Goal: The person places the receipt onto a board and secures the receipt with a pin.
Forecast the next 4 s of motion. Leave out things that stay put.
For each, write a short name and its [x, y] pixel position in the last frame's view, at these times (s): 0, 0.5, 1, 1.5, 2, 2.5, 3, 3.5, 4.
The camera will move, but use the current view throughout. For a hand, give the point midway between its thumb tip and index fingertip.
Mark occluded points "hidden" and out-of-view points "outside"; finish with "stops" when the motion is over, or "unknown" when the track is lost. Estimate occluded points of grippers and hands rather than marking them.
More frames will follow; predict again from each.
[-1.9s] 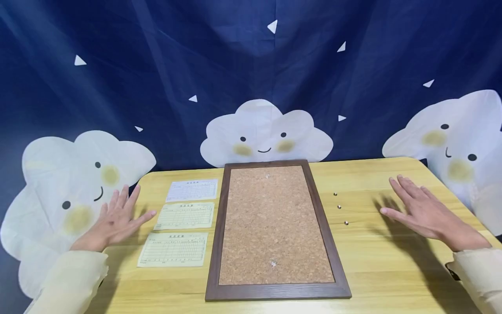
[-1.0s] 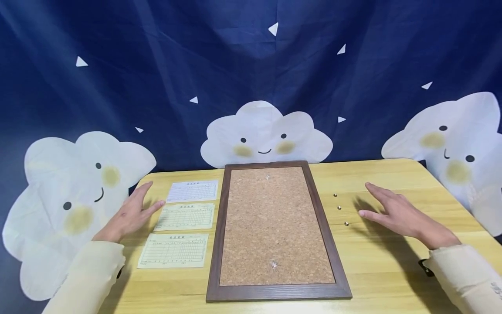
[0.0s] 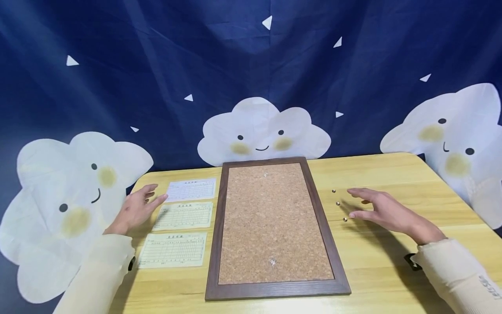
left hand: [158, 190] [160, 191] [162, 192] [165, 192] stops
right hand: [348, 203] [340, 206] [331, 212] [323, 215] [320, 217] stops

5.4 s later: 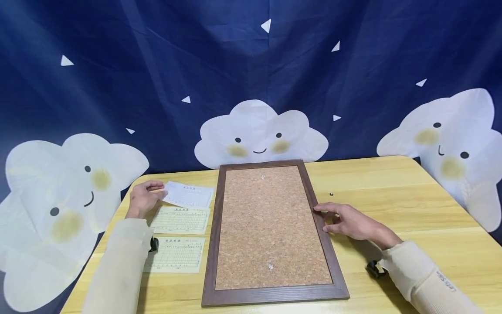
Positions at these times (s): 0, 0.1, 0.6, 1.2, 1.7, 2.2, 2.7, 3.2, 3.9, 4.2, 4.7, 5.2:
white paper receipt: [188, 195] [188, 195] [188, 191] [189, 183] [193, 180] [199, 178] [202, 177] [207, 177] [212, 178] [214, 178] [220, 179] [227, 177]
left hand: [162, 189] [161, 189] [162, 187] [161, 181] [165, 178] [171, 176] [175, 175] [179, 174] [184, 175] [188, 175] [193, 175] [200, 174]

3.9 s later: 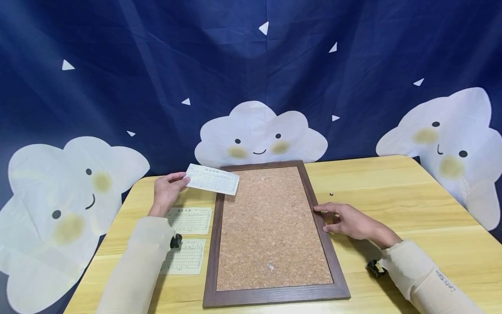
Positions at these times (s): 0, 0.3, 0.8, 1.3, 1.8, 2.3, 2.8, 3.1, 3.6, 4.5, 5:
white paper receipt: [212, 180] [214, 180] [220, 180] [227, 178] [233, 181] [236, 181] [242, 182] [244, 182] [247, 183] [252, 185] [255, 185]
left hand: [185, 176] [188, 176] [194, 176] [200, 175] [207, 176] [211, 176] [218, 176] [219, 176] [222, 177] [227, 179] [229, 182]

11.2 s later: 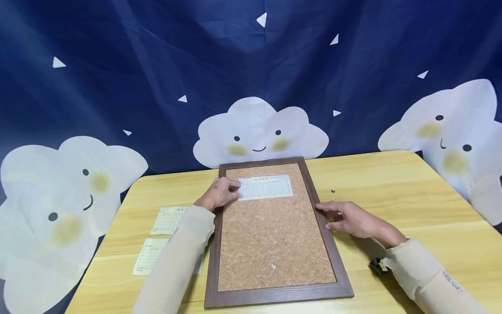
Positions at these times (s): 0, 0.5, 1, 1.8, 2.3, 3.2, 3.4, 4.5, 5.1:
right hand: [320, 217] [322, 214] [333, 201] [340, 191] [337, 190] [333, 193] [333, 194] [331, 191] [329, 191]

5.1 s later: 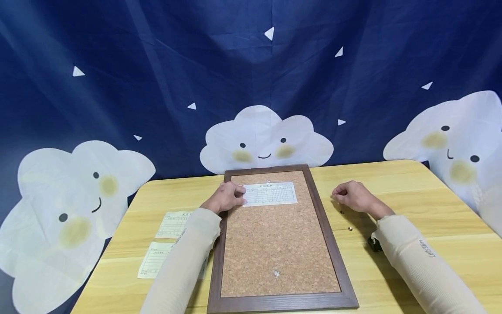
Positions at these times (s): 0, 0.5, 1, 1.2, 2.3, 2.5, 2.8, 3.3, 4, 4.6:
small metal thumbtack: [332, 194] [330, 194] [328, 191] [329, 191] [327, 191] [324, 189] [319, 189] [313, 188] [300, 186] [297, 186]
right hand: [333, 198] [331, 197] [330, 195] [332, 196] [329, 196] [326, 194] [321, 192] [315, 190] [302, 188] [299, 188]

